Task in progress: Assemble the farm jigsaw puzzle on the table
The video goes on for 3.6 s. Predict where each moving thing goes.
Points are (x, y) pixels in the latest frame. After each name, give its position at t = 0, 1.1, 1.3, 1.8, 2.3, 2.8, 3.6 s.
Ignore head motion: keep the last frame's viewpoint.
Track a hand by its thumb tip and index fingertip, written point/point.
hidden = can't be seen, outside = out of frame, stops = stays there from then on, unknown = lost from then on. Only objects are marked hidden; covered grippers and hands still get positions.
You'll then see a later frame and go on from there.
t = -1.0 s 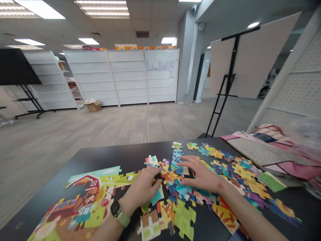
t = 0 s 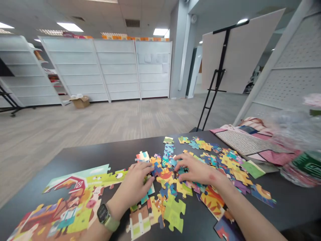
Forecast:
left hand: (152, 176)/(156, 170) (157, 181)/(162, 179) (155, 178)/(160, 177) (159, 186)/(165, 178) (160, 185)/(158, 188) (161, 194)/(160, 193) (164, 208)/(175, 190)
right hand: (178, 181)/(175, 174) (180, 167)/(174, 154) (183, 165)/(177, 157) (177, 170)/(173, 158) (200, 169)/(197, 159) (214, 174)/(204, 166) (218, 178)/(210, 167)

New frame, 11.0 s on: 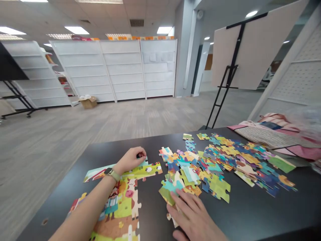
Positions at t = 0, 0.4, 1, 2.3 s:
brown and green fence puzzle piece: (174, 216) (178, 218) (186, 221) (186, 221)
left hand: (145, 157)/(145, 159) (144, 157)/(146, 158) (145, 157)/(145, 159) (177, 188)/(181, 177)

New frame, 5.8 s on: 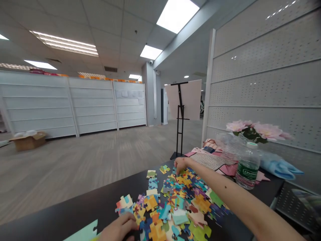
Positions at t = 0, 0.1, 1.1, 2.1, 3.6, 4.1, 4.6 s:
brown and cream cow puzzle piece with orange edge: hidden hidden (126, 216) outside outside outside outside
right hand: (171, 166)/(172, 164) (172, 165)/(172, 163) (134, 216)/(130, 211) outside outside outside outside

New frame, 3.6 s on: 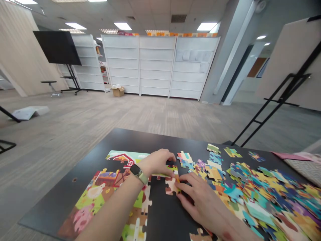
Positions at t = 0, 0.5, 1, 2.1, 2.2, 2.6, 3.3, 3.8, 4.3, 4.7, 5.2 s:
brown and cream cow puzzle piece with orange edge: (173, 185) (172, 186) (157, 204) (154, 204) (153, 204) (153, 204) (155, 206) (156, 205) (153, 198) (172, 204) (180, 199)
left hand: (174, 177)/(175, 163) (171, 169)/(175, 162) (168, 169)/(174, 161) (167, 168)/(174, 160) (168, 168)/(175, 160) (167, 168)/(175, 161) (169, 166)/(175, 158) (141, 219)/(149, 207) (140, 220)/(150, 208) (141, 218)/(148, 206) unknown
right hand: (182, 192)/(174, 190) (182, 193)/(177, 187) (166, 212)/(161, 212) (162, 211)/(154, 210) (163, 211)/(154, 208) (163, 213)/(154, 207) (165, 212)/(155, 200) (168, 214)/(162, 212) (164, 206)/(159, 210) (185, 219)/(178, 222) outside

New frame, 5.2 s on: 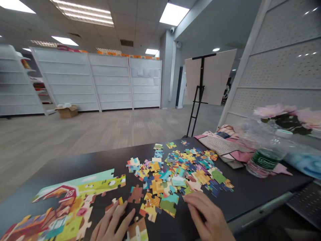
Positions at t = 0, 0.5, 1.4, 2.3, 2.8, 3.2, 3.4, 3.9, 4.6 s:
brown and cream cow puzzle piece with orange edge: (122, 201) (130, 194) (130, 194) (130, 194) (130, 195) (130, 196) (130, 196) (130, 198) (115, 211)
cream cow body puzzle piece with brown spots: (194, 185) (194, 185) (135, 214) (107, 230) (94, 221) (94, 221) (95, 221) stops
right hand: (191, 204)/(183, 201) (194, 189)/(192, 179) (138, 209)/(142, 207) (111, 238)/(100, 226) (105, 208)/(101, 219) (107, 200)/(101, 206) (125, 190)/(120, 193) (126, 202)/(121, 196) (111, 216)/(104, 221)

